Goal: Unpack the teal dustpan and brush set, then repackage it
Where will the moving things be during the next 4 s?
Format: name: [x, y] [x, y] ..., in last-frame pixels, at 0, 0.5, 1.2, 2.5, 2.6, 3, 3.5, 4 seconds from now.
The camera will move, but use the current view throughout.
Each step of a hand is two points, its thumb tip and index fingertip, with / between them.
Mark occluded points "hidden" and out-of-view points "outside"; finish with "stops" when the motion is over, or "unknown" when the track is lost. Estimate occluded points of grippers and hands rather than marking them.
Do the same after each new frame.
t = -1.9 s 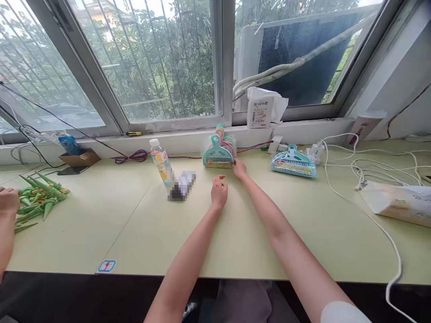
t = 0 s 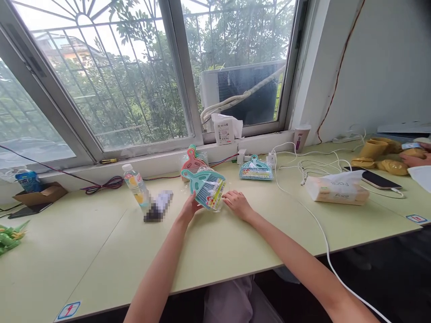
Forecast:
teal dustpan: [206, 187] [218, 190] [222, 190] [228, 191] [230, 185] [225, 190] [217, 196] [220, 210]
small teal brush with blue bristles: [206, 187] [217, 190] [221, 190] [228, 191] [230, 185] [225, 190] [217, 197] [219, 212]
colorful paper label card: [215, 194] [227, 194] [230, 197] [240, 194] [241, 190] [234, 194] [241, 185] [284, 187]
clear plastic bag: [205, 185] [217, 188] [221, 189] [173, 177] [166, 179] [178, 198] stops
left hand: [196, 190]/[202, 190] [209, 200]/[215, 197] [213, 202]/[214, 200] [165, 187]/[164, 184] [159, 192]/[145, 188] [206, 193]/[209, 190] [207, 192]/[207, 192] [215, 197]/[215, 201]
right hand: [223, 199]/[222, 200] [231, 189]/[233, 188] [232, 195]/[234, 191] [239, 189]/[239, 183] [241, 185]/[243, 181] [235, 189]/[237, 185] [243, 179]/[244, 185] [221, 196]/[222, 201]

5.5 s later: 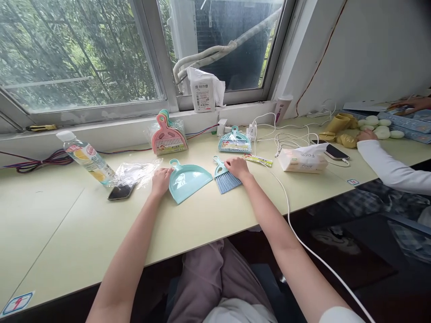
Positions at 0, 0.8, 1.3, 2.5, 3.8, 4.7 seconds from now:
teal dustpan: [187, 181] [188, 181] [194, 181] [211, 181] [203, 185] [194, 173]
small teal brush with blue bristles: [224, 178] [224, 179] [229, 175] [211, 179] [203, 185] [194, 174]
left hand: [171, 169]/[175, 172] [166, 169]/[169, 172] [177, 173]/[175, 181] [190, 182]/[199, 179] [183, 167]/[176, 157] [189, 174]/[189, 171]
right hand: [225, 162]/[227, 167] [222, 168]/[229, 169] [225, 164]/[228, 164] [202, 178]/[203, 178] [209, 168]/[210, 173] [218, 169]/[215, 168]

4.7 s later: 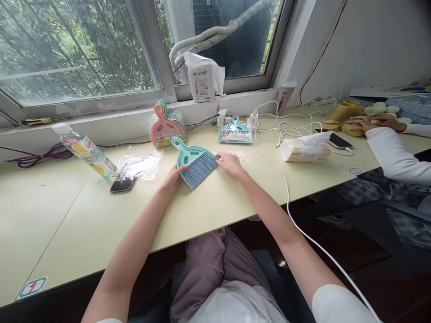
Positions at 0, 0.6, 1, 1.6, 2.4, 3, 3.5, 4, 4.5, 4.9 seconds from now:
teal dustpan: [195, 164] [184, 159] [185, 160] [188, 162] [190, 160] [189, 157] [192, 158] stops
small teal brush with blue bristles: [195, 165] [184, 159] [185, 160] [188, 162] [188, 159] [189, 156] [192, 156] stops
colorful paper label card: [240, 159] [227, 158] [225, 157] [225, 151] [200, 164] [199, 159] [202, 161] stops
left hand: [189, 166]/[189, 162] [180, 162]/[179, 159] [181, 163]/[179, 159] [183, 164]/[182, 161] [190, 164]/[187, 160] [191, 167]/[187, 158] [192, 167]/[189, 158] stops
right hand: [218, 160]/[215, 159] [219, 163]/[210, 160] [215, 163]/[219, 156] [220, 150]/[219, 148] [193, 170]/[191, 159] [204, 156]/[204, 153] [202, 162]/[203, 158] [202, 163]/[203, 159] [204, 158]/[203, 157] [201, 163]/[201, 160]

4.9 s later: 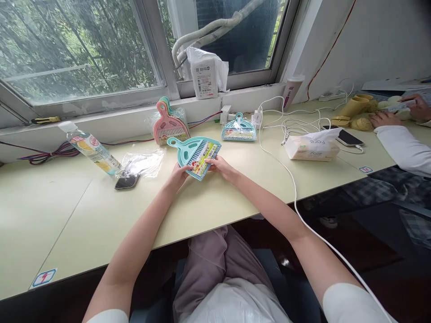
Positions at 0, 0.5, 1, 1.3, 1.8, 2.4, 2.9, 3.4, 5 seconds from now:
teal dustpan: [197, 155] [198, 156] [203, 151] [206, 150] [206, 152] [194, 166] [198, 160] [202, 155] [196, 150]
small teal brush with blue bristles: [196, 154] [197, 154] [202, 150] [205, 149] [205, 151] [193, 165] [197, 159] [201, 154] [196, 149]
clear plastic bag: [143, 163] [143, 163] [144, 164] [164, 164] [170, 164] [163, 161] [164, 157] [171, 152] [175, 137]
left hand: [194, 167]/[192, 156] [193, 165]/[194, 158] [160, 167]/[158, 163] [160, 169]/[170, 170] [176, 165]/[174, 159] [161, 163]/[163, 161] [169, 162]/[172, 148] [178, 164]/[170, 145] unknown
right hand: [203, 160]/[204, 158] [204, 161]/[205, 157] [209, 157]/[210, 154] [210, 156]/[212, 154] [212, 156]/[213, 154] [202, 167]/[202, 164] [205, 164]/[205, 160] [209, 159]/[209, 156] [203, 158]/[205, 154]

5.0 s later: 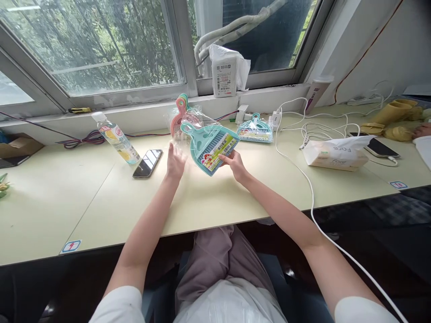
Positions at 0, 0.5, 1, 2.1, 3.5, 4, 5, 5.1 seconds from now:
clear plastic bag: [194, 132] [201, 136] [206, 141] [210, 146] stops
right hand: [217, 155]/[220, 151] [216, 155]/[218, 153] [218, 155]/[220, 152] [227, 147]/[225, 152] [218, 160]/[220, 154] stops

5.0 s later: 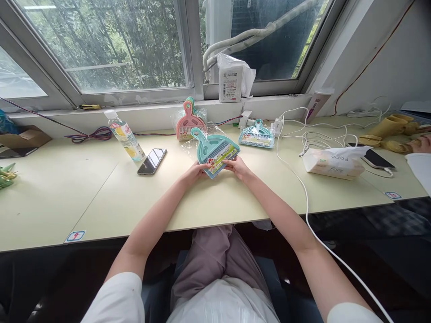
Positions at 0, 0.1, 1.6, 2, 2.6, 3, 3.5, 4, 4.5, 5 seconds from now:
teal dustpan: [216, 153] [216, 154] [222, 145] [202, 161] [200, 159] [218, 144] [218, 146] [219, 147] [218, 147] [211, 145]
small teal brush with blue bristles: [215, 153] [216, 153] [221, 144] [201, 161] [200, 158] [217, 143] [218, 145] [218, 146] [217, 146] [210, 143]
colorful paper label card: [222, 161] [222, 161] [227, 152] [212, 167] [209, 166] [223, 152] [224, 153] [223, 154] [223, 155] [214, 151]
clear plastic bag: [211, 147] [212, 148] [215, 142] [198, 158] [200, 156] [217, 142] [217, 143] [218, 145] [217, 145] [211, 148]
left hand: [212, 166]/[213, 160] [212, 166]/[214, 160] [210, 155]/[216, 152] [179, 145]/[200, 145] [199, 150]/[210, 149] [206, 151]/[209, 148] [208, 153]/[209, 150] [214, 160]/[212, 154] [214, 160]/[211, 153] [205, 157]/[205, 150]
right hand: [222, 160]/[224, 155] [222, 161]/[224, 155] [227, 155]/[232, 150] [215, 168]/[214, 160] [213, 167]/[212, 161] [224, 154]/[228, 150] [224, 155]/[229, 151] [224, 155]/[228, 151] [223, 157]/[227, 152] [231, 151]/[227, 151]

